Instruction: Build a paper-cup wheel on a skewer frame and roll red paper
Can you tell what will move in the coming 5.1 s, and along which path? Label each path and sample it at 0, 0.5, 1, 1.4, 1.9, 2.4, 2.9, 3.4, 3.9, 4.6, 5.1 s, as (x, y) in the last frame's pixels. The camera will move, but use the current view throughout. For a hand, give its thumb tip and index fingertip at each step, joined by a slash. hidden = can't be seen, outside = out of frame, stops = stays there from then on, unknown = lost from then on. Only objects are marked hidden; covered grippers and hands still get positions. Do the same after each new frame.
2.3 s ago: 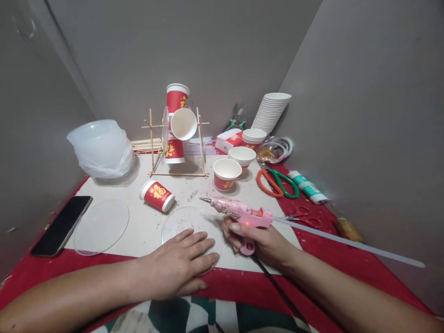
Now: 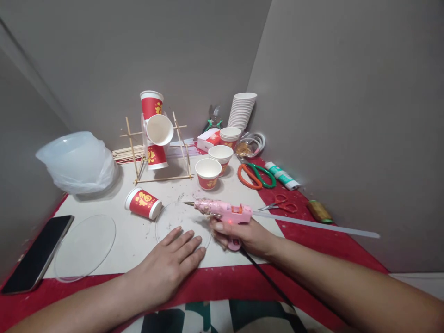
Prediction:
left hand: (189, 265)/(206, 252) (187, 265)/(204, 251) (189, 266)/(204, 250) (189, 267)/(203, 251) (190, 267)/(203, 251) (191, 269)/(204, 254) (194, 273)/(203, 262) (186, 267)/(199, 254) (181, 261)/(198, 247) (179, 257)/(190, 246) (177, 257)/(187, 246)
right hand: (211, 224)/(216, 236) (210, 223)/(217, 234) (210, 224)/(223, 238) (212, 223)/(224, 238) (213, 221)/(224, 234) (213, 222)/(226, 235) (212, 223)/(227, 236) (211, 223)/(225, 235) (209, 220)/(223, 234) (205, 226)/(193, 207) unknown

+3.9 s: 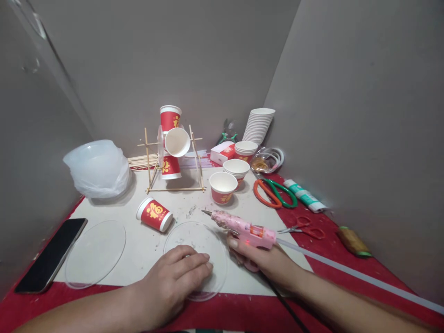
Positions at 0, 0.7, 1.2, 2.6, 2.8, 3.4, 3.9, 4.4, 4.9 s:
pink hot glue gun: (246, 230) (239, 236) hidden (273, 229) (281, 226) (269, 222) (270, 223) (269, 226) (273, 223)
clear plastic disc: (196, 258) (196, 258) (196, 258) (203, 246) (197, 243) (208, 250) (211, 259) (208, 258) (196, 242)
left hand: (194, 281)/(213, 268) (192, 276)/(205, 265) (189, 276)/(201, 265) (174, 266)/(190, 247) (166, 222)/(180, 230) (172, 225)/(189, 232) (186, 231)/(207, 245) (198, 260)/(204, 249) (181, 235)/(185, 231)
right hand: (225, 238)/(239, 256) (221, 245)/(207, 222) unknown

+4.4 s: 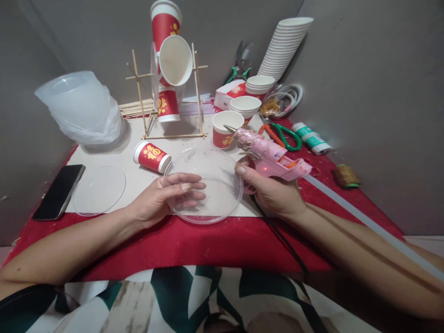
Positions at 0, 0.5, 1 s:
clear plastic disc: (203, 185) (191, 172) (198, 190)
left hand: (193, 187)/(199, 180) (176, 165)/(180, 164) (188, 208)/(200, 198)
right hand: (232, 166)/(240, 175) (240, 160)/(246, 177) (239, 161)/(245, 171)

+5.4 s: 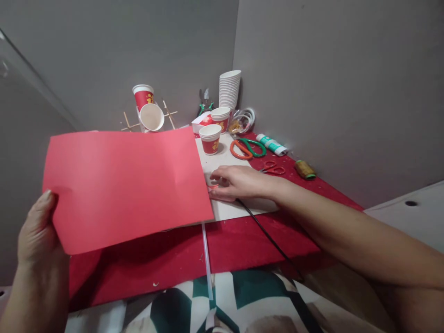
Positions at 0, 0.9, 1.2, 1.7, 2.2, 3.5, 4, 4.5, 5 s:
pink hot glue gun: (211, 188) (207, 196) stops
red paper sheet: (128, 188) (143, 236) (141, 233) (138, 236) (135, 236) (137, 234) (108, 232) (79, 231) (65, 226)
short cut-down red paper cup: hidden (181, 164) (198, 131) (209, 126) (207, 131) (218, 109) stops
short nested red paper cups: (210, 139) (210, 139) (210, 139) (210, 139) (206, 144) (218, 118) stops
left hand: (60, 192)/(62, 186) (99, 215)/(99, 201) (102, 215)/(101, 204) (105, 218)/(102, 202) (105, 219)/(102, 203) (106, 214)/(101, 206) unknown
right hand: (211, 190)/(210, 184) (184, 167)/(182, 169) (200, 134)/(202, 134) (208, 123)/(215, 128) (206, 143)/(203, 123) (217, 113)/(225, 93) (188, 158)/(187, 157) (168, 193)/(166, 187) (132, 181)/(130, 145)

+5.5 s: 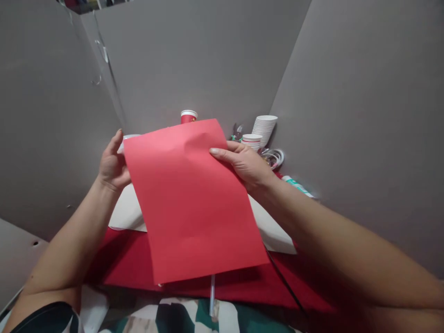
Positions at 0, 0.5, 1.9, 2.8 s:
red paper sheet: (193, 203) (202, 226) (202, 227) (205, 230)
left hand: (129, 130)/(147, 144) (183, 190)/(183, 183) (177, 197)/(181, 178) (181, 188)/(181, 189)
right hand: (208, 153)/(205, 149) (224, 178)/(223, 175) (229, 190)/(228, 189) (227, 183)/(226, 183)

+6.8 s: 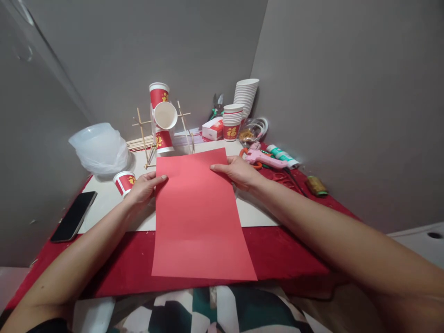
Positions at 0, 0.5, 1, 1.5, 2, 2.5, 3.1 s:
red paper sheet: (198, 215) (198, 215) (202, 222) (204, 229) (202, 224) (206, 221) (201, 223)
left hand: (169, 178)/(169, 176) (175, 174)/(174, 173) (177, 180)/(178, 171) (186, 193)/(185, 167) (176, 181)/(178, 174) (172, 181)/(172, 176) (176, 180)/(176, 177)
right hand: (209, 170)/(207, 167) (211, 170)/(210, 168) (212, 174)/(209, 171) (211, 176)/(201, 170) (213, 177)/(206, 172) (220, 174)/(217, 168) (212, 175)/(212, 173)

